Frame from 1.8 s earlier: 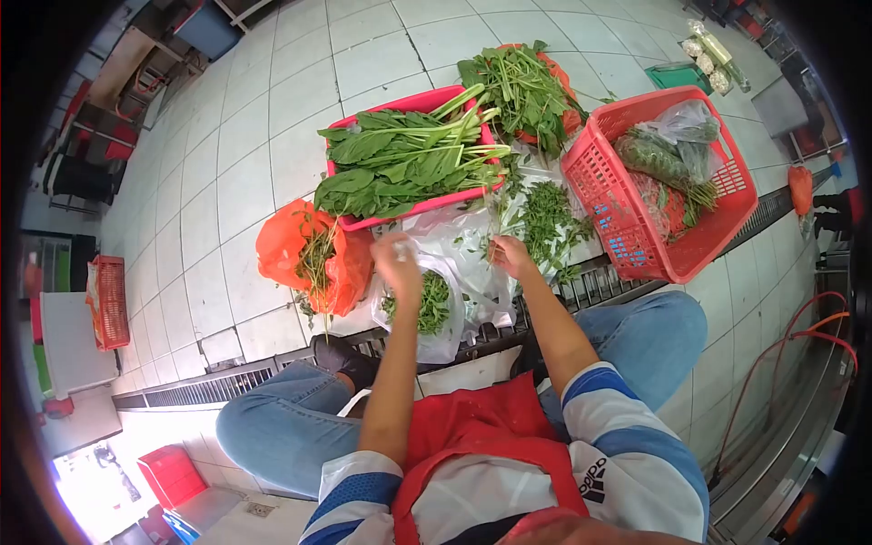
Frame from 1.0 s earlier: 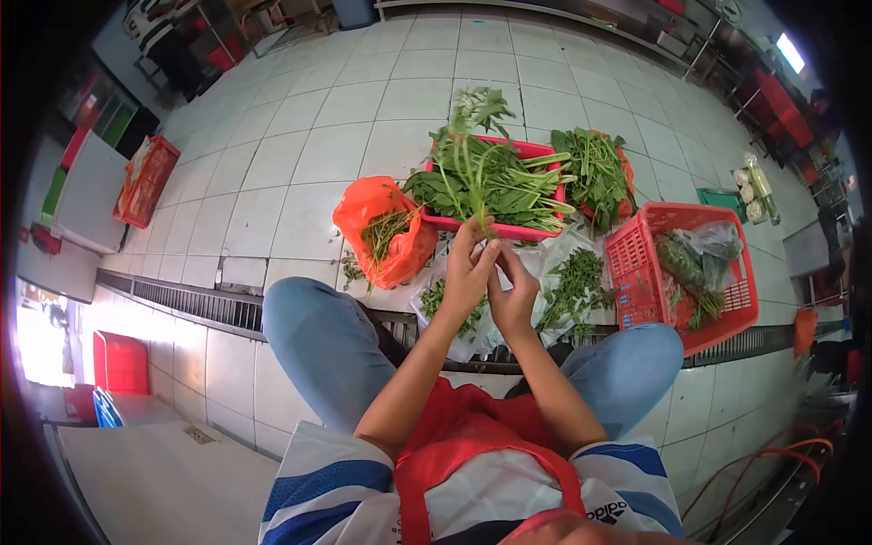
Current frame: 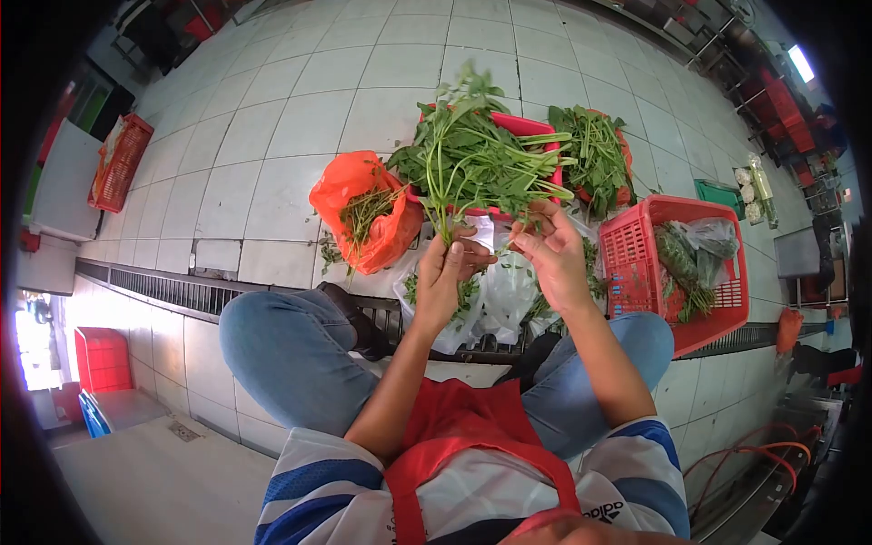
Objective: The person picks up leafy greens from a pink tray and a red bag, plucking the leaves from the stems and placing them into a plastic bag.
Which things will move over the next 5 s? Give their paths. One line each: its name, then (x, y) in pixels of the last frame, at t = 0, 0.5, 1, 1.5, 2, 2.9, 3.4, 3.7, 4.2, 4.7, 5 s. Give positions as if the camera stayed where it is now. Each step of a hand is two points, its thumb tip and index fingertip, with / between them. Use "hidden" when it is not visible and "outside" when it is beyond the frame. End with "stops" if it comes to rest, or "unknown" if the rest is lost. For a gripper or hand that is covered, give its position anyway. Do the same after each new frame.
bunch of thin-stemmed leafy greens: (450, 170) (468, 169) (522, 198) (459, 189) (518, 198) (477, 202) (464, 202) (454, 198) (468, 193) (486, 194) (483, 205)
left hand: (457, 242)/(471, 232) (467, 245)/(482, 238) (489, 259)/(493, 242) (450, 244)/(458, 239) (482, 259)/(484, 257) (489, 273)/(492, 260) (478, 255)/(480, 254) (476, 253)/(475, 253) (487, 263)/(483, 260) (486, 261)/(488, 265) (483, 259)/(478, 276)
right hand: (522, 236)/(528, 205) (534, 231)/(545, 200) (553, 224)/(575, 187) (557, 223)/(566, 188) (531, 234)/(529, 213) (552, 229)/(543, 225) (522, 252)/(525, 236) (522, 257)/(524, 238) (532, 246)/(535, 208) (536, 246)/(538, 216) (522, 260)/(525, 246)

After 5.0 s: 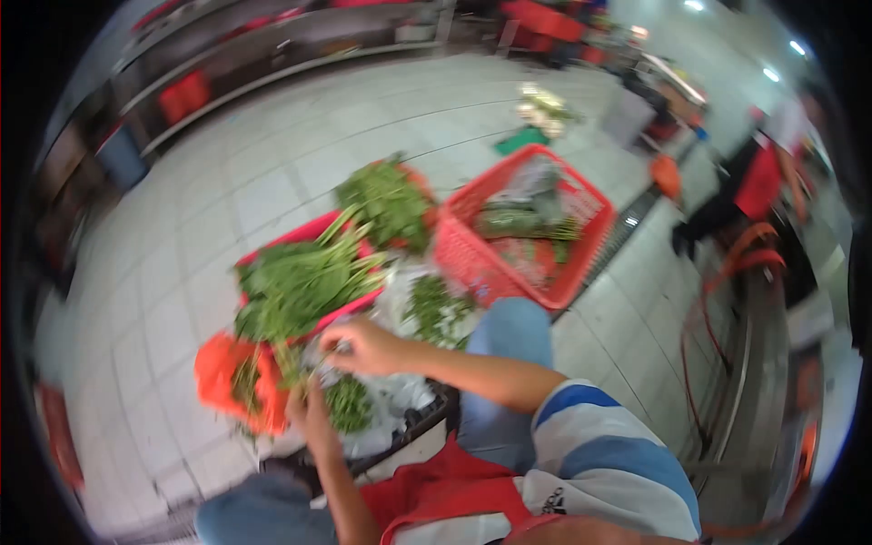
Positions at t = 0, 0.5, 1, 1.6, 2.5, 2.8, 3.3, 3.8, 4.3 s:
bunch of thin-stemmed leafy greens: (283, 341) (305, 330) (331, 315) (314, 315) (261, 348) (253, 348) (236, 359) (240, 363) (260, 355)
left hand: (312, 378)/(319, 393) (320, 366)/(324, 367) (341, 357)/(347, 350) (320, 362)/(326, 344) (332, 366)/(315, 373) (328, 370)/(307, 380) (310, 384)/(288, 397) (301, 405)/(280, 412) (302, 408)/(287, 412)
right hand: (332, 362)/(329, 350) (358, 347)/(356, 338) (366, 331)/(368, 326) (359, 290)/(366, 300) (323, 332)/(321, 330) (327, 323)/(322, 310) (330, 329)/(316, 310) (323, 336)/(324, 339) (284, 342)/(279, 333)

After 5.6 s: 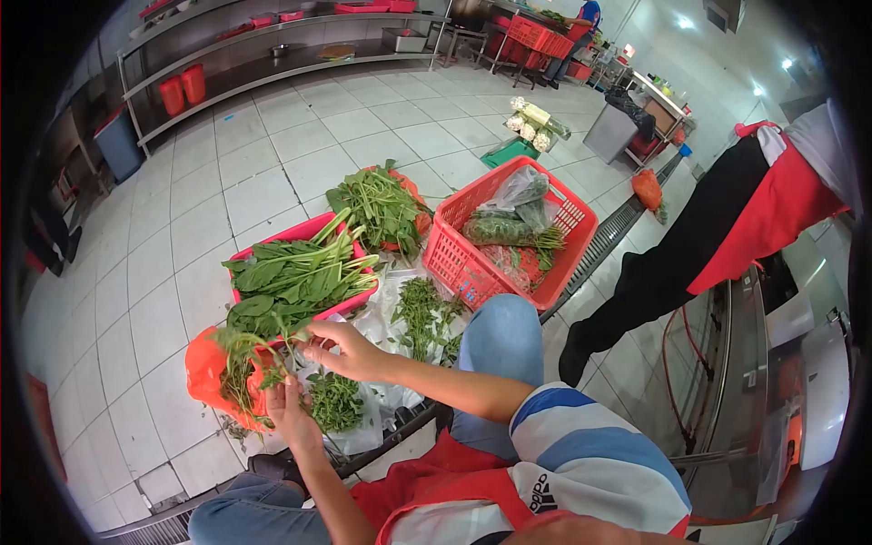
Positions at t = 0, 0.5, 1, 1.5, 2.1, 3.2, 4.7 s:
bunch of thin-stemmed leafy greens: (266, 352) (286, 353) (278, 355) (312, 281) (325, 312) (301, 337) (322, 390)
left hand: (285, 377)/(285, 376) (303, 376)/(298, 376) (298, 377)/(293, 376) (333, 300)/(331, 298) (343, 330)/(337, 331) (326, 358)/(319, 360) (347, 410)/(328, 393)
right hand: (310, 355)/(299, 331) (318, 361)/(314, 353) (323, 356)/(320, 342) (836, 266)/(836, 241) unknown

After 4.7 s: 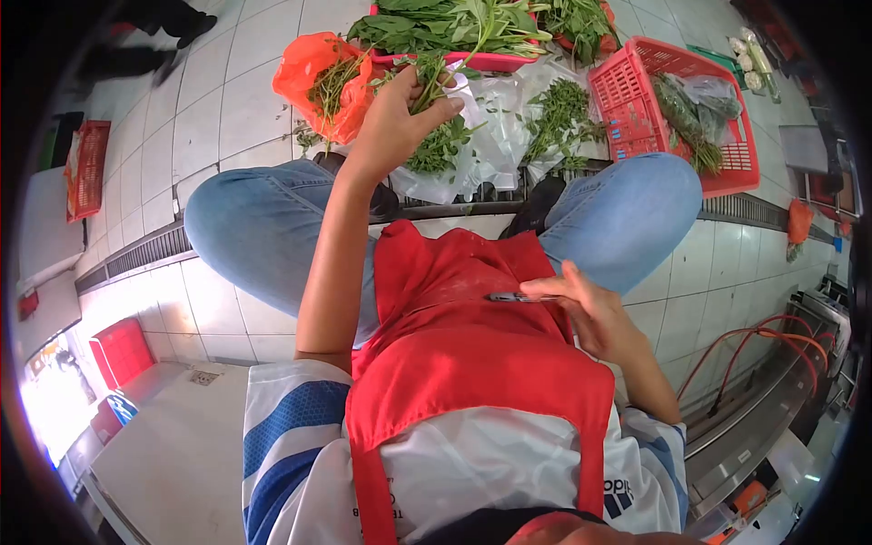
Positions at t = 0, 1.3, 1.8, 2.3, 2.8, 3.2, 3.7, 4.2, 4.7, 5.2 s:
bunch of thin-stemmed leafy greens: (443, 71) (465, 27) (489, 40) (485, 53) (459, 54) (403, 52) (426, 61) (435, 75) (434, 82) (397, 128)
left hand: (460, 103)/(445, 82) (449, 48)/(446, 39) (445, 50)/(439, 48) (429, 53)/(435, 60) (417, 55)/(420, 60) (387, 53)/(384, 51) (408, 57)/(400, 57) (405, 61)/(399, 59) (417, 70)/(409, 64) (425, 87)/(417, 81)
right hand: (563, 318)/(553, 260) (456, 17)/outside (478, 14)/outside (491, 30)/(486, 15) (522, 9)/(520, 7) outside (429, 33)/(415, 24) (463, 45)/(461, 42) (436, 53)/(436, 48) (441, 76)/(438, 68)

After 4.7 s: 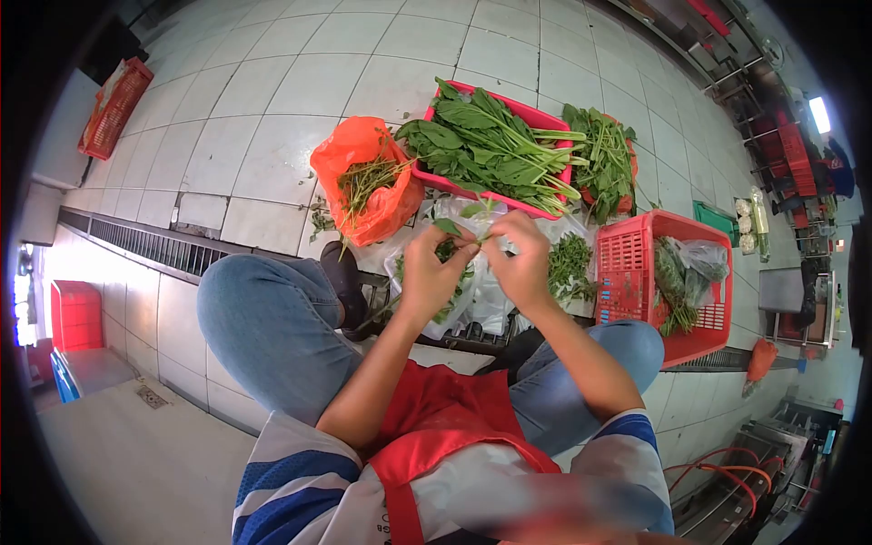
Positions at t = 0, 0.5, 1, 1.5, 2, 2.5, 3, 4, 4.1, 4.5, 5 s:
bunch of thin-stemmed leafy greens: (470, 240) (422, 273) (380, 184) (371, 173) (368, 175) (368, 175) (368, 175) (368, 175) (368, 175) hidden hidden
sprig of thin-stemmed leafy greens: hidden hidden hidden (550, 280) (552, 273) (588, 265) (618, 270) (555, 223) (563, 227) (532, 240) (551, 221)
left hand: (470, 248)/(464, 239) (469, 264)/(464, 254) (404, 175)/(398, 170) (419, 181)/(418, 167) (522, 286)/(527, 283) (559, 272)/(558, 263) (569, 270)/(569, 273) (488, 272)/(492, 273) (492, 275)/(495, 269) (499, 268)/(496, 251) (503, 248)/(497, 242)
right hand: (491, 234)/(493, 229) (488, 260)/(488, 253) (461, 251)/(463, 244) (534, 293)/(537, 293) (555, 281)/(552, 283) (588, 279)/(585, 274) (629, 277)/(621, 270) (585, 238)/(575, 218) (584, 230)/(581, 201) (535, 247)/(535, 224) (564, 221)/(569, 193)

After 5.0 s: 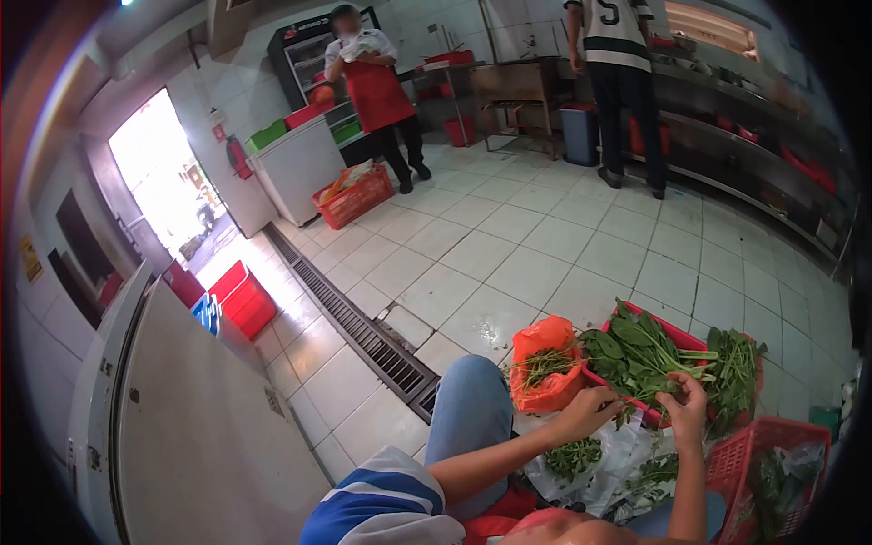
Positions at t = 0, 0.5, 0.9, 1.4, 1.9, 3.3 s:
left hand: (622, 404)/(620, 403) (627, 405)/(623, 401) (629, 411)/(626, 408) (625, 396)/(624, 401) (617, 383)/(621, 388) (610, 406)/(610, 405)
right hand: (662, 395)/(670, 378) (664, 402)/(669, 390) (670, 412)/(675, 394) (667, 399)/(672, 386) (673, 389)/(673, 375) (660, 393)/(660, 394)

